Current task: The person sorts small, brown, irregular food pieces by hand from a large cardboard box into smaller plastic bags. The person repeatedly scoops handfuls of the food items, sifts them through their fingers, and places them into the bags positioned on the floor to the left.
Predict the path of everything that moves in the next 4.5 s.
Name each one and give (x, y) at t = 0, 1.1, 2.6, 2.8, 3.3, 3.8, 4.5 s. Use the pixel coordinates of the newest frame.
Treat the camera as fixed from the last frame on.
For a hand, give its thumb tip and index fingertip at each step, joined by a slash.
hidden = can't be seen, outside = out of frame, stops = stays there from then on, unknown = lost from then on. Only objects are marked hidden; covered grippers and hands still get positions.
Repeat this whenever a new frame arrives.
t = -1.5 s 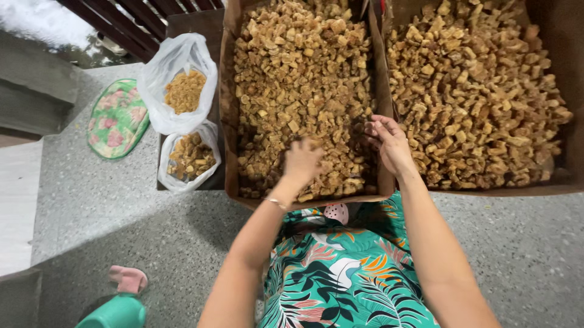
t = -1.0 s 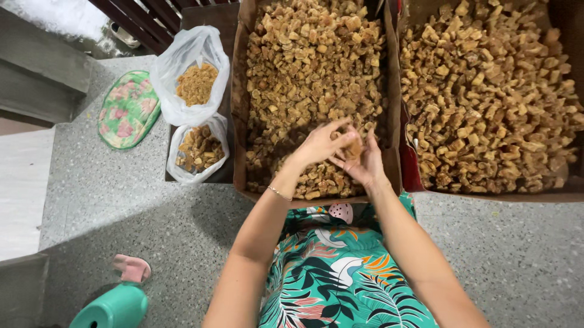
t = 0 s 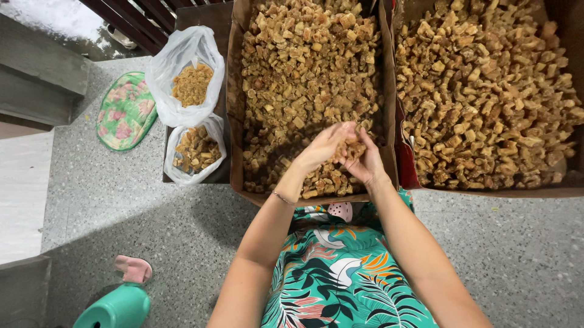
handful of brown food pieces: (351, 150) (350, 147) (346, 155) (345, 155) (354, 146) (356, 145) (360, 141)
left hand: (346, 127)/(355, 125) (342, 111)/(361, 115) (340, 143)/(342, 137) (338, 139)/(339, 135) (345, 138)/(345, 129) (319, 128)/(331, 120) (321, 131)/(321, 119)
right hand: (364, 127)/(344, 130) (368, 129)/(344, 126) (352, 135)/(342, 138) (351, 135)/(343, 137) (370, 128)/(350, 125) (379, 128)/(354, 122) (373, 125)/(356, 123)

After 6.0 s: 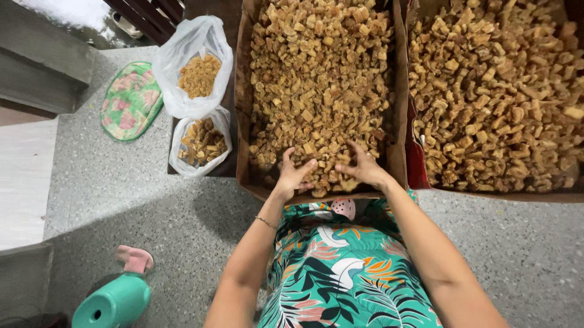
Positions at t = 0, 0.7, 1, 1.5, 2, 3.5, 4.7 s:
left hand: (314, 162)/(295, 149) (278, 142)/(252, 130) (295, 141)/(279, 140) (289, 166)/(262, 144) (320, 171)/(314, 160) (346, 122)/(350, 122) (348, 134)/(351, 122)
right hand: (337, 169)/(350, 141) (355, 191)/(366, 159) (329, 179)/(350, 163) (346, 159)/(355, 135) (329, 180)/(335, 149) (368, 129)/(359, 127) (361, 129)/(358, 127)

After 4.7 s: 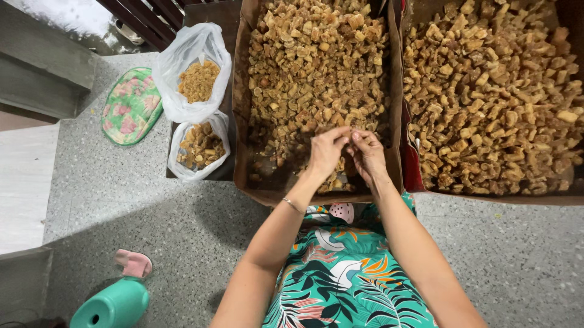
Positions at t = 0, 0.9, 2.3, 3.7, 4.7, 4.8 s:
handful of brown food pieces: (352, 146) (367, 146) (364, 143) (366, 146) (452, 115) (477, 89)
left hand: (345, 138)/(348, 126) (323, 136)/(328, 124) (322, 126)/(325, 123) (335, 120)/(343, 115) (326, 148)/(319, 123) (326, 147)/(319, 123)
right hand: (359, 133)/(356, 131) (392, 129)/(373, 126) (382, 129)/(367, 119) (387, 127)/(365, 118) (483, 109)/(458, 99) (531, 83)/(494, 74)

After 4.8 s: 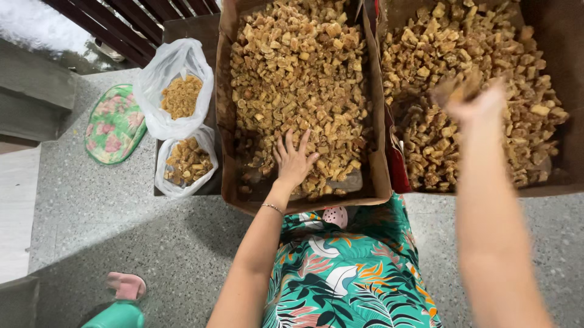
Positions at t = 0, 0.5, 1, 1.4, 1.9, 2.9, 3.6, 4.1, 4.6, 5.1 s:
left hand: (316, 154)/(308, 131) (318, 154)/(307, 134) (303, 136)/(308, 130) (335, 144)/(338, 131) (328, 148)/(336, 125) (319, 144)/(323, 131) (337, 144)/(338, 135) (326, 133)/(326, 128) (322, 137)/(331, 123) (312, 141)/(311, 120)
right hand: (509, 81)/(474, 74) (393, 98)/(387, 102) (364, 135)/(350, 131) (358, 132)/(337, 130) (345, 141)/(338, 136) (347, 143)/(335, 139) (347, 141)/(338, 142) (342, 145)/(335, 135) (369, 130)/(349, 129) (364, 135)/(356, 138)

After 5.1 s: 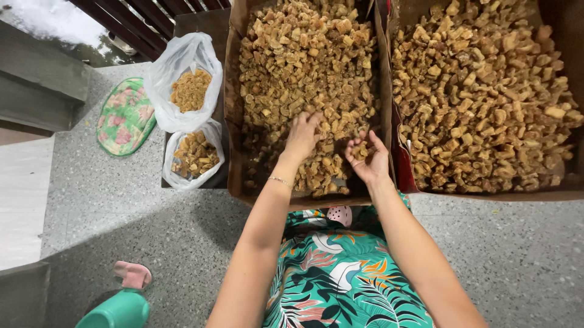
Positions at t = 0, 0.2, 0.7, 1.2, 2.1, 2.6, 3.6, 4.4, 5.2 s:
handful of brown food pieces: (362, 150) (363, 150) (354, 148) (360, 150) (351, 155) (360, 151) stops
left hand: (320, 137)/(320, 116) (314, 133)/(318, 120) (345, 142)/(356, 127) (325, 127)/(326, 122) (342, 138)/(341, 132) (327, 125)/(332, 126) (318, 125)/(318, 118) (333, 135)/(345, 123) (313, 136)/(316, 126)
right hand: (373, 132)/(364, 135) (373, 130)/(362, 132) (372, 129)/(348, 131) (374, 130)/(359, 134) (351, 139)/(347, 137) (368, 133)/(360, 132) (381, 130)/(359, 128) stops

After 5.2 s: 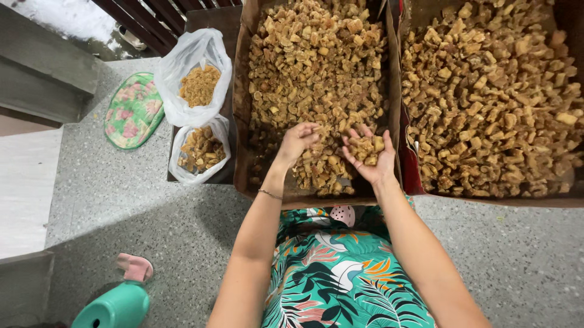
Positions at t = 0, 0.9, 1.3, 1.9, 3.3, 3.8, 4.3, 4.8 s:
handful of brown food pieces: (366, 149) (380, 151) (472, 38) hidden hidden hidden hidden hidden
handful of brown food pieces: hidden hidden hidden hidden (355, 151) (368, 150) (365, 147) (360, 144)
left hand: (317, 134)/(320, 124) (323, 153)/(311, 128) (330, 159)/(318, 133) (331, 171)/(323, 137) (336, 126)/(344, 111) (338, 167)/(344, 146) (327, 142)/(331, 136) (337, 141)/(354, 126)
right hand: (388, 131)/(362, 124) (402, 130)/(381, 129) (536, 17)/(493, 30) (379, 122)/(376, 122) (383, 128)/(347, 124) (379, 131)/(371, 128) (375, 136)/(360, 125) (377, 129)/(359, 124)

